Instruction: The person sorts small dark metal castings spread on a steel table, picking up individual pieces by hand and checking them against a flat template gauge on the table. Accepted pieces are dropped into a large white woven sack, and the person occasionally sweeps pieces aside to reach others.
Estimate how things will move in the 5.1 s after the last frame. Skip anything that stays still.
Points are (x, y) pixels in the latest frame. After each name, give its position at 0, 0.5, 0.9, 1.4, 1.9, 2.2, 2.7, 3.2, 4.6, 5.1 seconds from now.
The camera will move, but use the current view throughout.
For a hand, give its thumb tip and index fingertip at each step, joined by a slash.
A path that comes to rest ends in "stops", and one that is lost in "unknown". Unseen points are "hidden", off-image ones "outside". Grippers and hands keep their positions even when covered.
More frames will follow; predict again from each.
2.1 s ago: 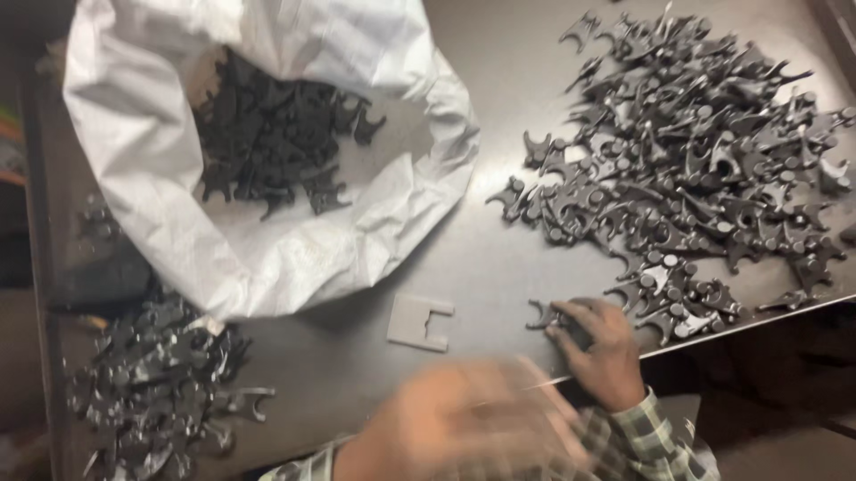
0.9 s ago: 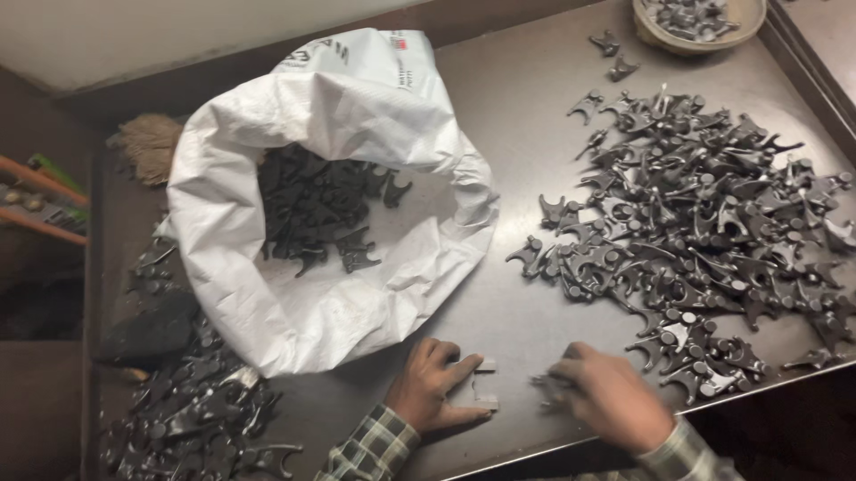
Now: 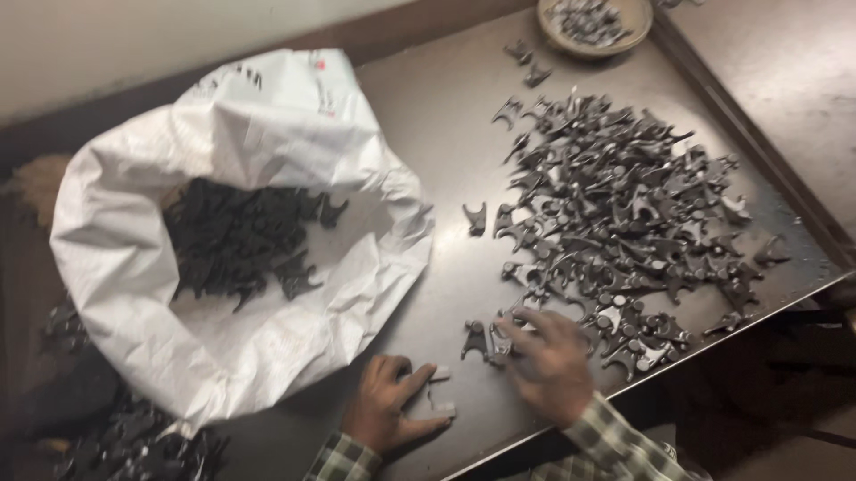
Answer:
forked metal casting: (502, 347) (499, 382) (487, 381) (501, 365) hidden hidden hidden hidden hidden hidden
forked metal casting: (475, 341) (475, 341) (475, 341) (475, 341) (489, 378) (467, 379) (466, 379) hidden hidden hidden
forked metal casting: hidden (515, 332) (515, 332) (515, 332) (515, 332) (515, 332) (515, 332) (528, 342) (477, 347) (497, 354)
left hand: (441, 422)/(429, 368) (451, 420)/(437, 363) (454, 417)/(438, 360) (454, 417)/(440, 359) (455, 413)/(440, 358) (456, 414)/(439, 358) (452, 411)/(438, 356) (454, 411)/(438, 356) (461, 354)/(447, 306) unknown
right hand: (500, 362)/(499, 324) (505, 402)/(503, 371) (495, 392)/(490, 367) (502, 375)/(489, 355) (503, 386)/(491, 359) (489, 389)/(480, 364) (487, 389)/(479, 364) (526, 351)/(534, 329) (472, 357)/(470, 341) unknown

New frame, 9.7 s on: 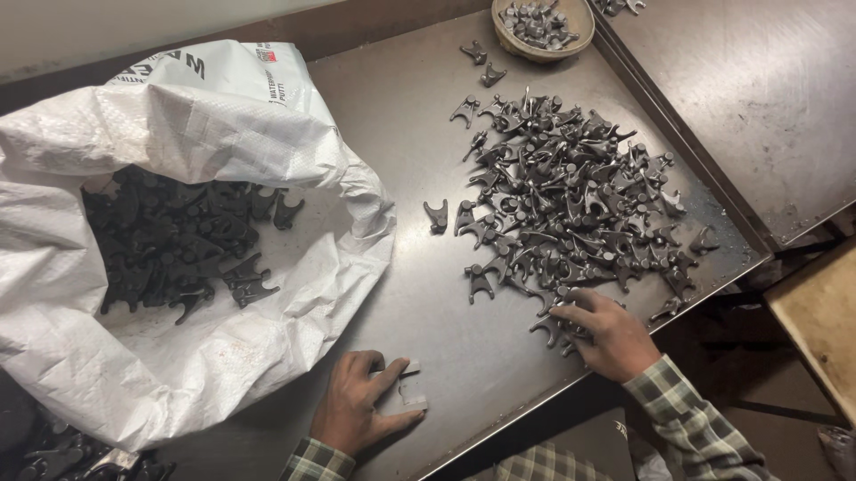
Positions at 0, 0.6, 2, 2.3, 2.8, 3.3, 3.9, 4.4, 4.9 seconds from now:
forked metal casting: (551, 330) (463, 372) hidden hidden hidden hidden hidden hidden hidden
forked metal casting: (436, 215) (436, 215) hidden (426, 225) (453, 358) (428, 381) (419, 346) hidden hidden
forked metal casting: hidden hidden hidden hidden (449, 288) (449, 288) (449, 288) (459, 346) (430, 381)
right hand: (574, 339)/(558, 312) (473, 386)/(464, 372) (397, 199)/(401, 153) (416, 244)/(417, 219) (460, 373)/(456, 343) (447, 389)/(438, 367) (444, 348)/(432, 319) (460, 369)/(459, 348) (445, 391)/(441, 368)

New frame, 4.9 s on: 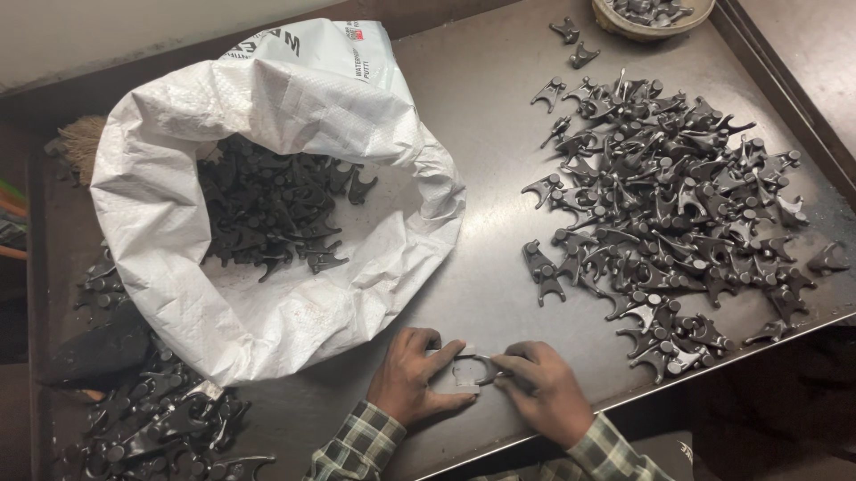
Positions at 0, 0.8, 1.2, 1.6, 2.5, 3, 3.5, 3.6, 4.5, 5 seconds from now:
forked metal casting: (548, 286) (542, 287) (557, 359) (505, 371) hidden hidden hidden hidden hidden hidden
forked metal casting: hidden hidden hidden hidden (574, 254) (571, 353) (521, 375) (517, 377) (608, 324) hidden
forked metal casting: hidden hidden hidden hidden (553, 282) (553, 282) (553, 282) (553, 282) (553, 282) (546, 336)
right hand: (499, 382)/(498, 358) (555, 303)/(533, 278) (561, 350)/(557, 316) (517, 381)/(513, 359) (575, 292)/(560, 265) (557, 366)/(581, 343) (517, 389)/(517, 352) (528, 385)/(524, 359) (573, 335)/(585, 318) (552, 348)/(551, 317)

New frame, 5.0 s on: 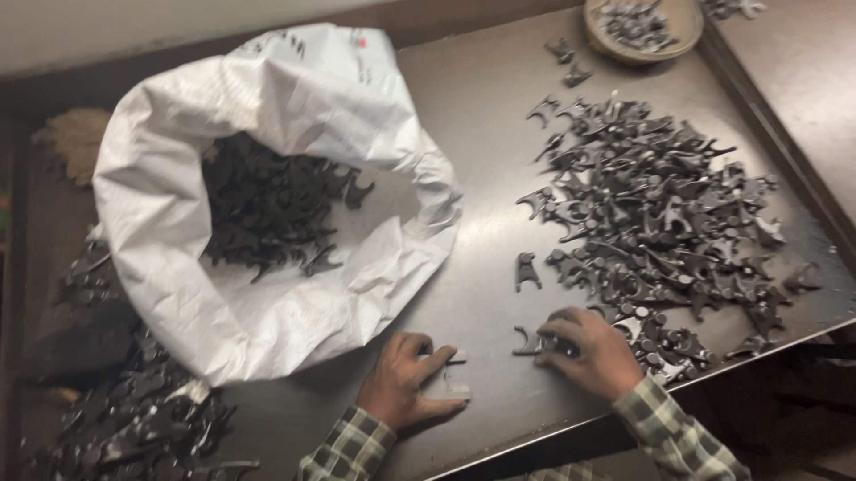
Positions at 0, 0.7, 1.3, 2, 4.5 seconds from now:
forked metal casting: (536, 345) (469, 373) hidden hidden hidden
forked metal casting: (527, 271) (527, 271) (527, 271) (514, 366) hidden
left hand: (457, 407)/(449, 351) (458, 405)/(450, 350) (460, 404)/(451, 350) (461, 404)/(451, 349) (460, 328)/(473, 311)
right hand: (541, 358)/(541, 327) (486, 386)/(480, 360) (541, 305)/(535, 280) (525, 371)/(520, 348) (514, 102)/(560, 69)

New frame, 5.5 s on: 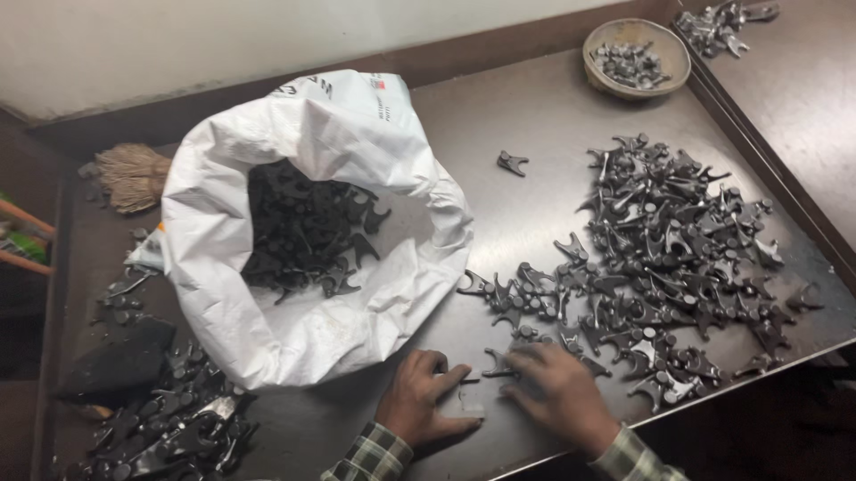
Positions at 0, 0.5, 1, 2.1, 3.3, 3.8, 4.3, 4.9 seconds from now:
forked metal casting: (506, 365) (504, 393) (527, 383) hidden hidden hidden hidden hidden
forked metal casting: (530, 335) (530, 335) (530, 335) (527, 391) hidden hidden hidden hidden
forked metal casting: hidden (520, 346) (520, 346) (520, 346) (579, 397) (590, 371) (535, 397) (509, 400)
right hand: (512, 381)/(510, 348) (512, 405)/(512, 378) (529, 393)/(520, 371) (530, 404)/(524, 377) (586, 405)/(567, 372) (573, 380)/(587, 353) (538, 407)/(541, 381) (519, 409)/(512, 382)

